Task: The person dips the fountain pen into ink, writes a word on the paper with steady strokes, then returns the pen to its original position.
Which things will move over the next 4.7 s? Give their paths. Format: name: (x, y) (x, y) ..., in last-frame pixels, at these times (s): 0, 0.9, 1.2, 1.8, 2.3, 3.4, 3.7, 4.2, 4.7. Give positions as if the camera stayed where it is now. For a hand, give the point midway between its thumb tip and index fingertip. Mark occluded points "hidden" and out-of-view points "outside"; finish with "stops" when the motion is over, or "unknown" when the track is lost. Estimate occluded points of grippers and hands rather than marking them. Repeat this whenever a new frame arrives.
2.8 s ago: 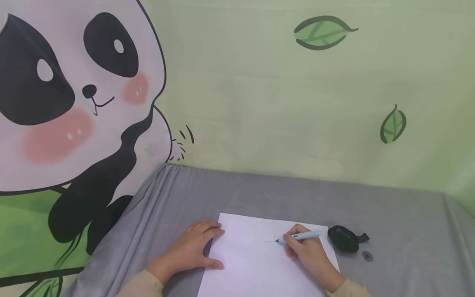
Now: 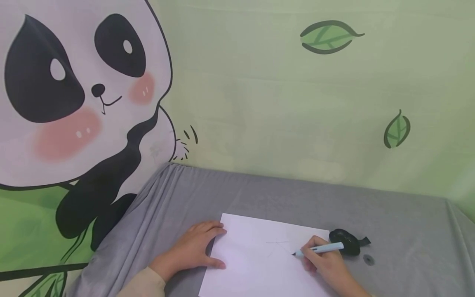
light blue fountain pen: (318, 249) (326, 252) (330, 251) (330, 252) (329, 253) (351, 233) (357, 232) (367, 233) (374, 237)
right hand: (296, 242) (301, 243) (303, 242) (303, 242) (302, 243) (322, 225) (330, 221) (340, 220) (350, 225)

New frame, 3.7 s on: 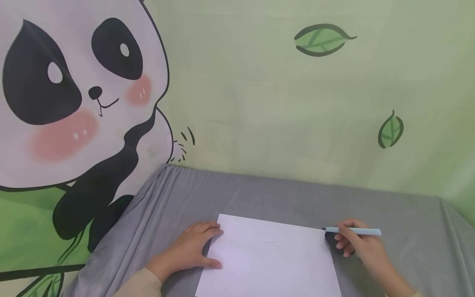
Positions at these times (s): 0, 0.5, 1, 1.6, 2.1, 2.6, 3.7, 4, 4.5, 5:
light blue fountain pen: (352, 231) (361, 232) (369, 236) (373, 243) (374, 248) (374, 249) (370, 249) (366, 252) (366, 254) (366, 257)
right hand: (326, 220) (335, 220) (345, 225) (353, 229) (354, 233) (356, 235) (355, 240) (355, 245) (353, 247) (351, 247)

